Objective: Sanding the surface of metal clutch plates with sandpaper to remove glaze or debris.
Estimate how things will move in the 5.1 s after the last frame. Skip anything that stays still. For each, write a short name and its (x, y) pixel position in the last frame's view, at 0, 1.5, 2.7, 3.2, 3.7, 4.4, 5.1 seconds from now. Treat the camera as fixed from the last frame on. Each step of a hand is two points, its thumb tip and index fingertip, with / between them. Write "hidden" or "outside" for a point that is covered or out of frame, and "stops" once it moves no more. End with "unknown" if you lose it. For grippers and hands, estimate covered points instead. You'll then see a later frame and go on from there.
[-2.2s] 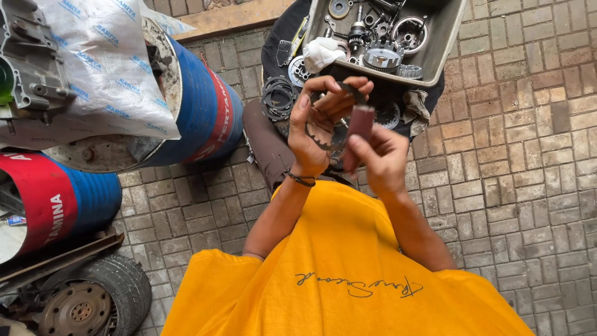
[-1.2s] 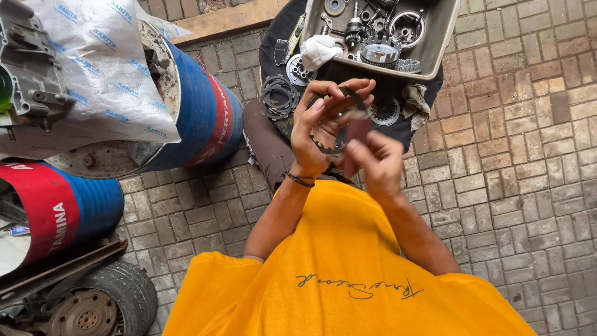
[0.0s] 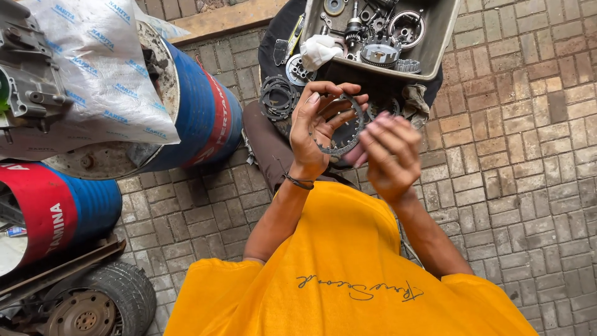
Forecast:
folded maroon sandpaper: (364, 145) (354, 127) (353, 143) (360, 137) (415, 128) (375, 126) (372, 136)
left hand: (314, 97)/(335, 92) (306, 96)/(320, 96) (303, 93)/(318, 102) (307, 94)/(323, 103) (298, 93)/(323, 92) (310, 94)/(332, 89) (319, 103)/(338, 94)
right hand: (360, 140)/(356, 135) (346, 142)/(346, 132) (340, 161)/(345, 148) (347, 149)/(350, 139) (404, 111)/(411, 101) (356, 153)/(357, 139) (353, 161)/(356, 146)

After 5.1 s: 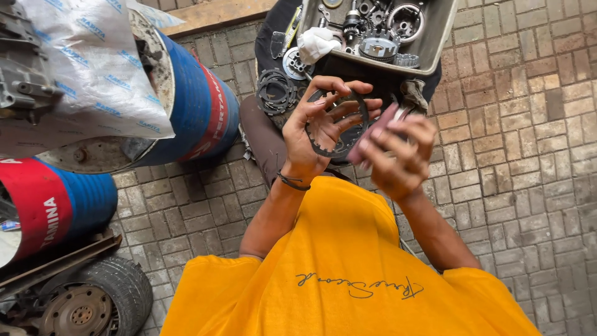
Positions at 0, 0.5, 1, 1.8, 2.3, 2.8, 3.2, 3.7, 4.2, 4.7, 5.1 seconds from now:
folded maroon sandpaper: (373, 133) (396, 130) (357, 136) (349, 151) (349, 146) (354, 143) (348, 151) (398, 105) (366, 143) (371, 148) (367, 153)
left hand: (319, 99)/(339, 90) (304, 91)/(327, 76) (301, 101)/(322, 96) (296, 96)/(304, 115) (296, 102)/(306, 119) (297, 105)/(307, 120) (298, 100)/(307, 119) (297, 98)/(307, 116) (307, 103)/(332, 72) (327, 117)/(341, 91) (325, 120)/(348, 103)
right hand: (354, 158)/(356, 143) (389, 154)/(388, 133) (346, 150)/(346, 144) (339, 176)/(335, 171) (338, 167)/(336, 163) (343, 164)/(338, 159) (335, 173)/(333, 170) (394, 111)/(395, 105) (377, 132)/(372, 125) (377, 136)/(384, 135) (377, 138)/(381, 144)

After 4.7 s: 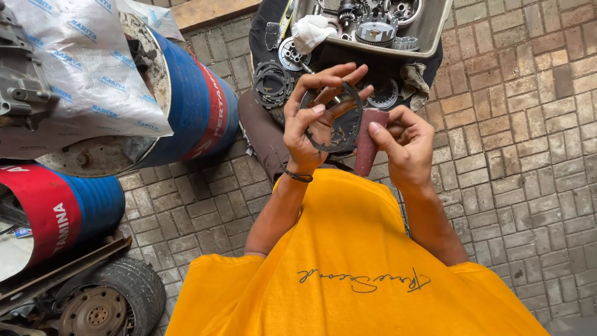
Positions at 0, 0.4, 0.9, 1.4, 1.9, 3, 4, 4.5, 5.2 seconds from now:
folded maroon sandpaper: (369, 141) (366, 147) (393, 135) (369, 150) (385, 119) (359, 156) (351, 167) (343, 169) (344, 166)
left hand: (321, 112)/(335, 85) (320, 115)/(343, 97) (319, 113)/(341, 93) (323, 113)/(346, 93) (319, 110)/(346, 87) (329, 99)/(332, 87) (322, 89)/(330, 87) (308, 88)/(315, 89) (307, 88)/(317, 92)
right hand: (375, 129)/(382, 127) (375, 131)/(380, 137) (409, 117)/(411, 128) (374, 131)/(380, 138) (396, 99)/(401, 110) (360, 140)/(362, 147) (355, 150)/(358, 158) (343, 152)/(350, 159) (347, 146)/(352, 153)

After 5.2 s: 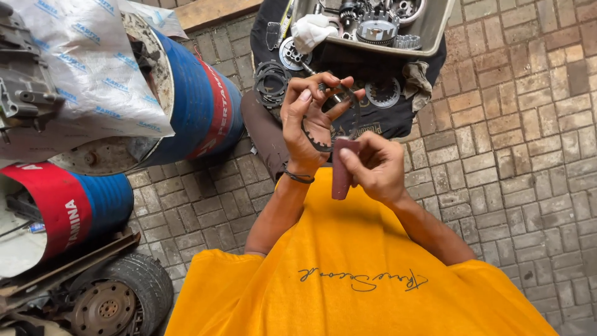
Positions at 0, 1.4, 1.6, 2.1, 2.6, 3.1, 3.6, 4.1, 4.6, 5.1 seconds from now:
toothed metal clutch plate: (330, 118) (337, 118) (334, 120) (331, 122) (333, 119) (334, 126) (338, 132) (340, 134) (339, 136) (336, 140)
folded maroon sandpaper: (343, 168) (366, 144) (372, 140) (365, 142) (367, 145) (379, 133) (375, 135) (387, 124) (386, 121) (382, 132)
left hand: (305, 90)/(315, 94) (322, 104)/(351, 76) (318, 105)/(349, 80) (314, 105)/(347, 83) (317, 102)/(350, 80) (321, 110)/(353, 90) (325, 112)/(358, 97) (328, 117)/(362, 100) (327, 119)/(363, 103) (327, 122)/(362, 112)
right hand: (346, 148)/(351, 154) (372, 129)/(376, 135) (377, 126)/(383, 131) (373, 126)/(376, 134) (375, 127)/(376, 138) (395, 111)/(392, 121) (370, 150)/(365, 152) (382, 143)/(375, 140) (378, 141)/(372, 139) (374, 149)/(369, 150)

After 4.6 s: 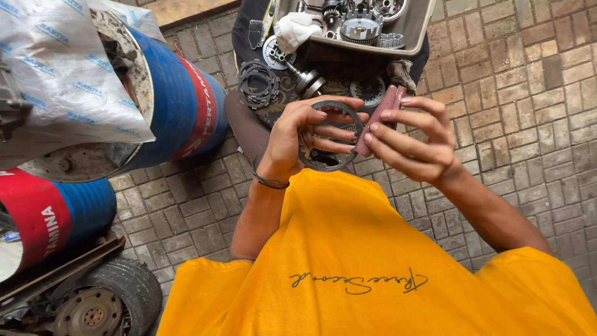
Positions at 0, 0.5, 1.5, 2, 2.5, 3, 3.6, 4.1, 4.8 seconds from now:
toothed metal clutch plate: (331, 135) (328, 140) (327, 124) (333, 134) (328, 142) (328, 142) (330, 140) (325, 114) (323, 112)
folded maroon sandpaper: (379, 120) (375, 132) (381, 114) (385, 113) (378, 131) (372, 143) (366, 152) (380, 129) (352, 134)
left hand: (319, 118)/(355, 101) (319, 121)/(355, 111) (304, 93)/(338, 87) (317, 101)/(353, 100) (316, 107)/(350, 110) (319, 107)/(354, 110) (318, 105)/(351, 107) (294, 87)/(325, 75) (296, 97)/(307, 94)
right hand: (371, 140)/(365, 139) (367, 149)/(362, 150) (378, 117)/(388, 104) (385, 128)/(365, 141) (365, 156)/(356, 159) (359, 166)/(352, 172) (353, 171)/(349, 181) (393, 123)/(398, 113) (347, 160)/(334, 154)

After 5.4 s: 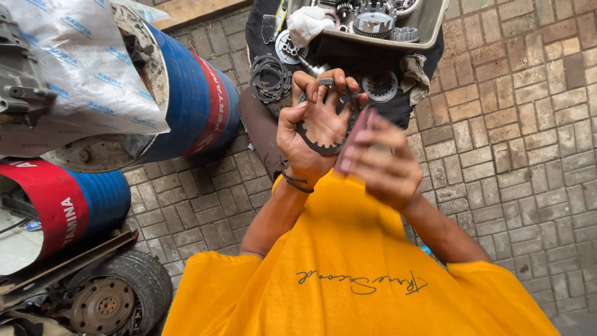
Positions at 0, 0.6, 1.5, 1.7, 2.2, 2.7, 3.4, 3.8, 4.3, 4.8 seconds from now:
toothed metal clutch plate: (326, 117) (326, 115) (321, 114) (322, 115) (322, 118) (313, 112) (312, 108) (319, 110) (318, 109) (329, 111)
folded maroon sandpaper: (354, 141) (345, 153) (356, 121) (348, 132) (355, 129) (364, 114) (353, 134) (375, 107) (348, 136) (344, 141)
left hand: (303, 105)/(308, 101) (305, 106)/(309, 99) (301, 103)/(311, 88) (304, 105)/(316, 89) (303, 106)/(322, 91) (293, 101)/(310, 83) (278, 90)/(304, 61) (293, 93)/(306, 78) (299, 98)/(318, 66) (329, 112)/(322, 88)
right hand: (358, 173)/(340, 161) (345, 188)/(329, 180) (357, 149)/(343, 139) (350, 161)/(337, 153) (358, 156)/(342, 148) (356, 138)/(347, 137) (359, 134)/(361, 115) (371, 117)/(374, 108) (342, 150)/(338, 149) (341, 161)/(334, 156)

